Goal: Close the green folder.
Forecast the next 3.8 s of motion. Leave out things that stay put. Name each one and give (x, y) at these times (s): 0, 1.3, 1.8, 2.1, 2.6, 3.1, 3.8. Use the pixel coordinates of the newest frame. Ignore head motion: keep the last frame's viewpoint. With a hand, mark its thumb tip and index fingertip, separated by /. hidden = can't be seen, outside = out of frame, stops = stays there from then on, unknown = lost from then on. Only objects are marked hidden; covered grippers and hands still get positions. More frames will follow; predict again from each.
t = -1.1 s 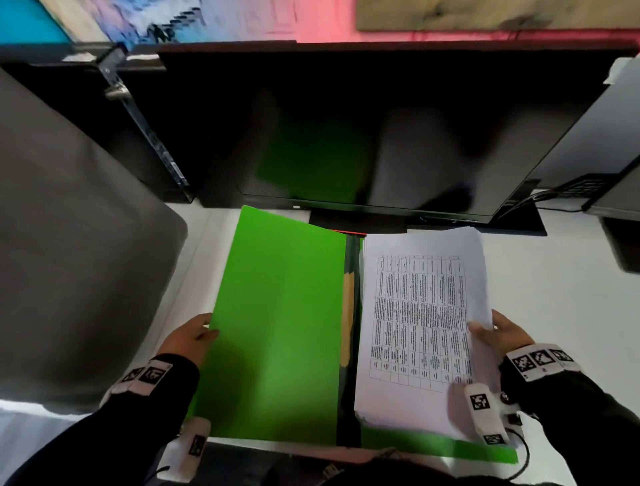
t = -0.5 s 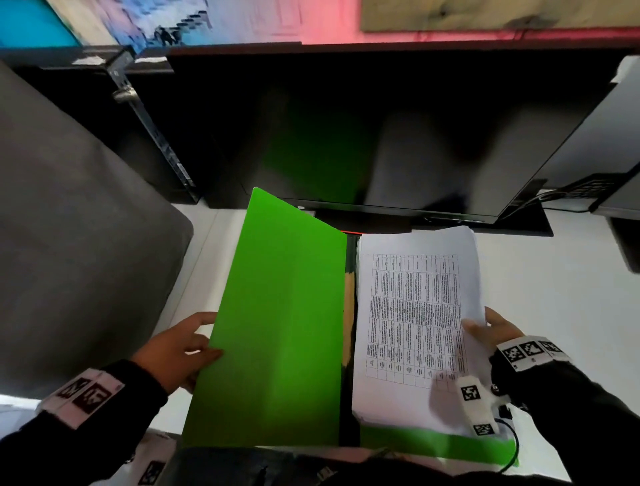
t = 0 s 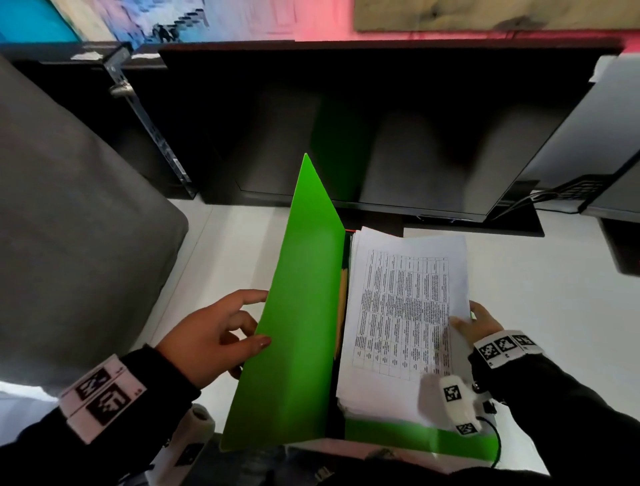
green folder: (315, 331) (409, 330) (404, 338) (402, 338) (437, 343) (523, 343) (545, 334)
left hand: (278, 344)/(280, 298) (428, 372)/(449, 326) (424, 384)/(437, 362) (341, 339)/(342, 305) (376, 363)/(375, 320) (465, 392)/(472, 346) (483, 371)/(493, 338)
right hand: (453, 320)/(463, 309) (493, 292)/(464, 301) (453, 345)/(455, 333) (461, 349)/(464, 338) (454, 396)/(455, 339) (531, 399)/(543, 336) (560, 392)/(563, 326)

